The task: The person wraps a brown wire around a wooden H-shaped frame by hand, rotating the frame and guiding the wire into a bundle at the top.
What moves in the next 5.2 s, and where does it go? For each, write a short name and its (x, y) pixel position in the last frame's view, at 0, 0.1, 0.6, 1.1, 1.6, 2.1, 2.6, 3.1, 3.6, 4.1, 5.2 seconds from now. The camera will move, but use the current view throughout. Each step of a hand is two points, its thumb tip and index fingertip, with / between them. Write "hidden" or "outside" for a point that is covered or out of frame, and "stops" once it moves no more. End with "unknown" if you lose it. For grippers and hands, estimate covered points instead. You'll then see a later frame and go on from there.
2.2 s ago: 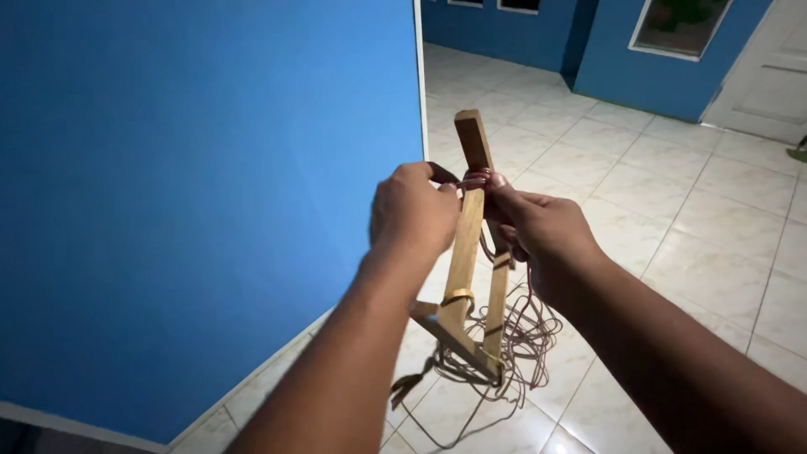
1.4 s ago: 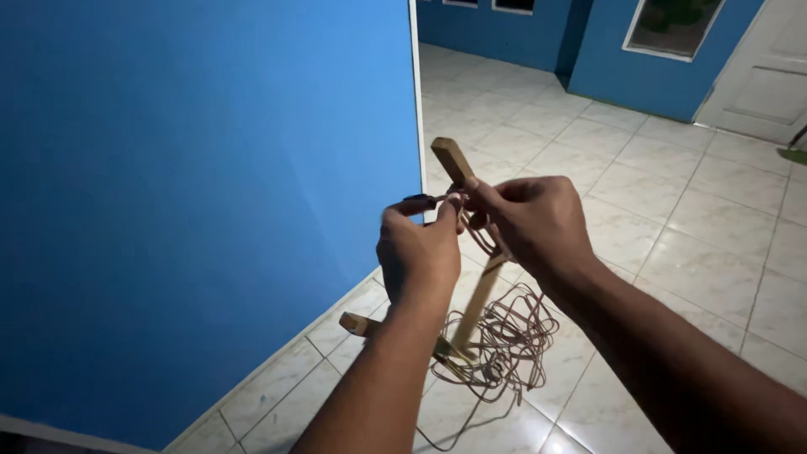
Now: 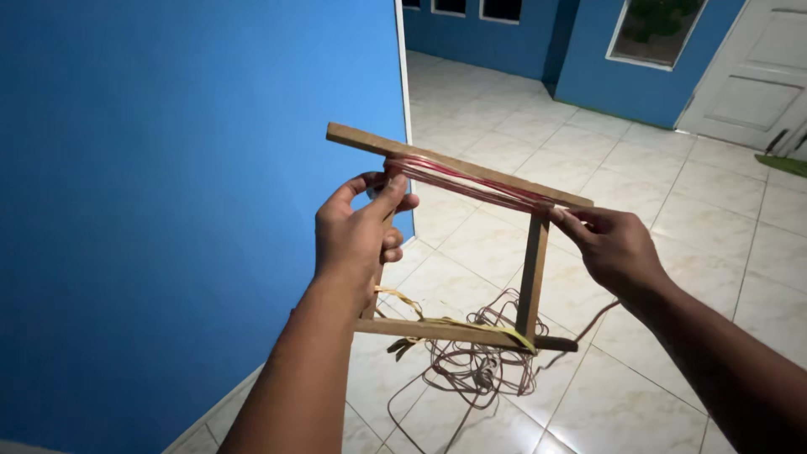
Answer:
wooden H-shaped frame: (456, 250) (460, 248) (459, 255) (459, 258) (443, 263) (467, 273) (470, 256) (504, 254) (492, 261) (475, 252) (476, 244)
long brown wire with black plug: (469, 184) (468, 182) (461, 188) (456, 192) (446, 202) (458, 215) (497, 215) (529, 219) (505, 207) (499, 202) (484, 187)
left hand: (403, 176)/(393, 182) (400, 177)/(390, 182) (389, 187)/(381, 194) (401, 216)/(368, 213) (474, 213)/(424, 200) (480, 268)/(458, 220) (487, 250)/(472, 230) (516, 233)/(497, 227) (495, 211)/(463, 204) (470, 190)/(451, 192) (409, 175)/(410, 203)
right hand: (557, 212)/(561, 219) (557, 205)/(554, 214) (557, 195)/(541, 211) (550, 185)/(525, 207) (507, 199)/(500, 205) (495, 209)/(495, 224) (497, 223)/(499, 233) (526, 211)/(525, 227) (528, 220)/(527, 233) (542, 222)/(544, 235) (584, 222)/(595, 235)

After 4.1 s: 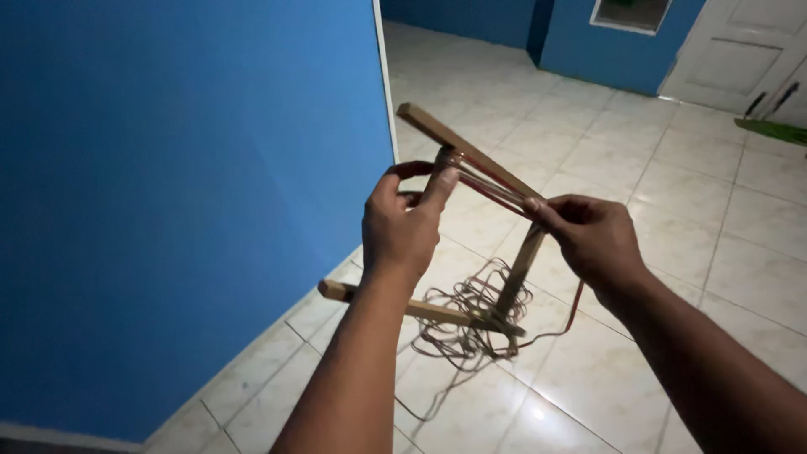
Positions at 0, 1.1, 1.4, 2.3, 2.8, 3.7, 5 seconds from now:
wooden H-shaped frame: (460, 237) (461, 229) (467, 237) (471, 231) (462, 249) (484, 240) (453, 242)
long brown wire with black plug: (487, 184) (471, 168) (480, 174) (476, 165) (489, 181) (506, 208) (480, 188)
left hand: (456, 172)/(436, 173) (391, 154)/(392, 184) (394, 161)/(394, 186) (385, 163)/(391, 188) (479, 195)/(455, 203) (476, 240)/(481, 207) (456, 203)/(445, 176)
right hand: (531, 206)/(531, 220) (573, 207)/(582, 219) (584, 198)/(579, 208) (580, 192)/(553, 191) (546, 201)/(526, 194) (516, 203)/(504, 220) (494, 195)/(487, 204)

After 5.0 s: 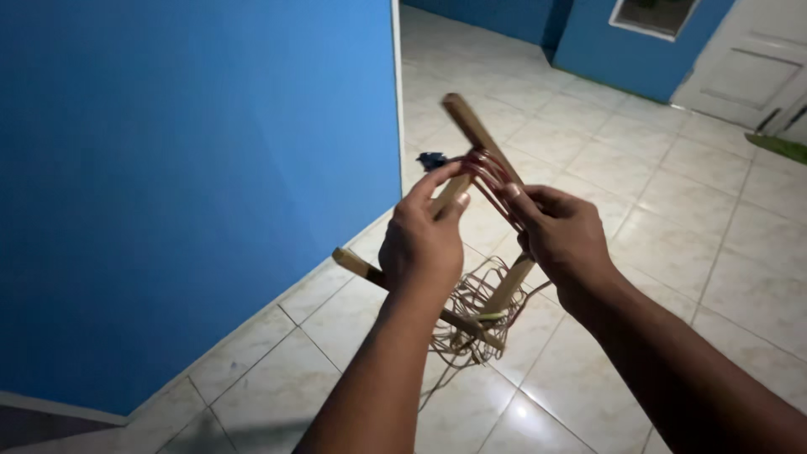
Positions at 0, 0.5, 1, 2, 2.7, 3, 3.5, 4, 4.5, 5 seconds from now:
wooden H-shaped frame: (460, 233) (461, 225) (454, 222) (461, 231) (456, 231) (454, 230) (463, 238) (452, 227) (483, 229) (466, 225)
long brown wire with black plug: (492, 180) (474, 161) (464, 155) (485, 173) (476, 169) (477, 168) (466, 175) (470, 162) (523, 198) (509, 196)
left hand: (467, 194)/(458, 166) (439, 175)/(423, 155) (413, 169)/(398, 150) (405, 171)/(401, 157) (391, 155)/(384, 149) (398, 128)/(377, 157) (402, 157)/(365, 181) (527, 214)/(492, 189) (496, 230)/(488, 209) (490, 189)/(464, 170)
right hand: (506, 189)/(498, 197) (502, 188)/(501, 196) (504, 191)/(508, 204) (548, 219)/(556, 236) (554, 204)/(542, 230) (552, 203)/(539, 226) (552, 184)/(538, 217) (527, 182)/(524, 214) (519, 198)/(513, 221) (517, 188)/(507, 200)

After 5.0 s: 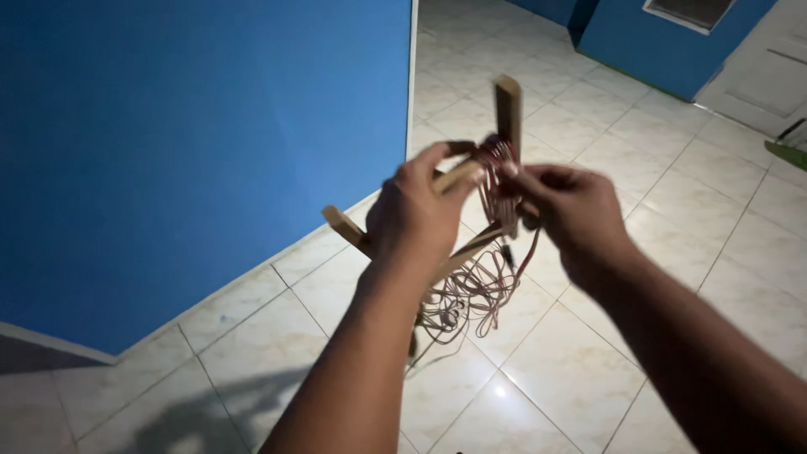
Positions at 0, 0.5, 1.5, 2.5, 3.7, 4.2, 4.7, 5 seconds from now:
wooden H-shaped frame: (456, 208) (460, 215) (472, 222) (450, 217) (460, 216) (462, 223) (485, 238) (486, 232)
long brown wire with black plug: (502, 179) (476, 149) (497, 150) (476, 151) (483, 156) (476, 158) (521, 179) (497, 175)
left hand: (482, 171)/(457, 152) (470, 152)/(440, 146) (474, 133)/(445, 159) (435, 127)/(421, 150) (411, 122)/(409, 158) (421, 152)/(385, 168) (531, 201)/(503, 161) (520, 255)/(511, 157)
right hand: (510, 171)/(500, 183) (484, 157)/(490, 178) (517, 176)/(521, 190) (524, 197)/(523, 191) (562, 195)/(551, 217) (564, 177)/(544, 215) (537, 189)/(521, 217) (538, 186)/(524, 208)

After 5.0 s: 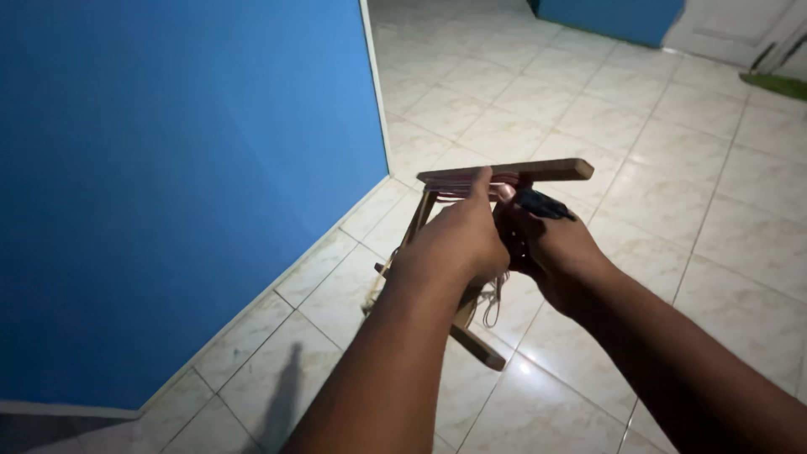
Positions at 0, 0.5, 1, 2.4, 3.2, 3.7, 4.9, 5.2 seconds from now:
wooden H-shaped frame: (460, 246) (471, 223) (453, 216) (428, 223) (427, 224) (433, 232) (448, 224) (438, 225)
long brown wire with black plug: (464, 187) (515, 184) (500, 193) (457, 158) (443, 159) (433, 163) (492, 191) (479, 210)
left hand: (494, 268)/(477, 167) (463, 235)/(475, 189) (476, 198)/(467, 177) (389, 156)/(383, 159) (356, 159)/(353, 163) (386, 188)/(341, 166) (452, 235)/(457, 193) (452, 217)/(446, 185)
right hand: (506, 194)/(495, 217) (511, 194)/(507, 214) (495, 183)/(487, 210) (516, 212)/(525, 228) (538, 202)/(520, 212) (530, 175)/(507, 192) (483, 202)/(481, 218) (475, 198)/(468, 212)

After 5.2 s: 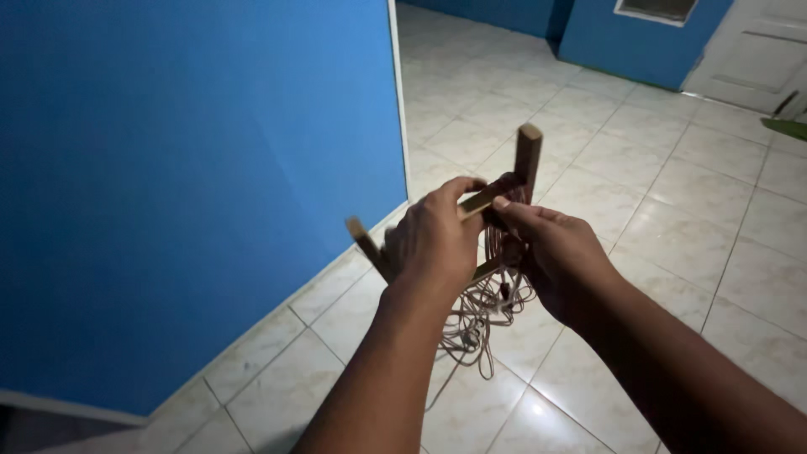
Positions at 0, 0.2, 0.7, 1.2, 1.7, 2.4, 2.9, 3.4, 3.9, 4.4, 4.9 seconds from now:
wooden H-shaped frame: (464, 227) (462, 235) (484, 246) (480, 243) (445, 236) (430, 230) (446, 226) (455, 220) (450, 224) (451, 222) (458, 225)
long brown wire with black plug: (504, 214) (499, 204) (513, 196) (515, 185) (478, 179) (463, 170) (479, 168) (482, 166) (465, 169) (466, 166) (488, 172)
left hand: (479, 219)/(474, 190) (476, 209)/(460, 184) (496, 192)/(473, 194) (508, 192)/(466, 195) (447, 171)/(422, 172) (408, 155)/(394, 175) (420, 142)/(406, 169) (413, 139)/(404, 168) (391, 149)/(388, 189) (395, 150)/(389, 188) (482, 174)/(429, 137)
right hand: (501, 202)/(494, 216) (503, 212)/(494, 221) (515, 209)/(510, 222) (514, 213)/(505, 221) (501, 224)/(503, 237) (511, 223)/(519, 236) (548, 218)/(552, 231) (556, 208)/(537, 221) (551, 205)/(532, 219) (548, 202)/(530, 210) (542, 195)/(532, 213)

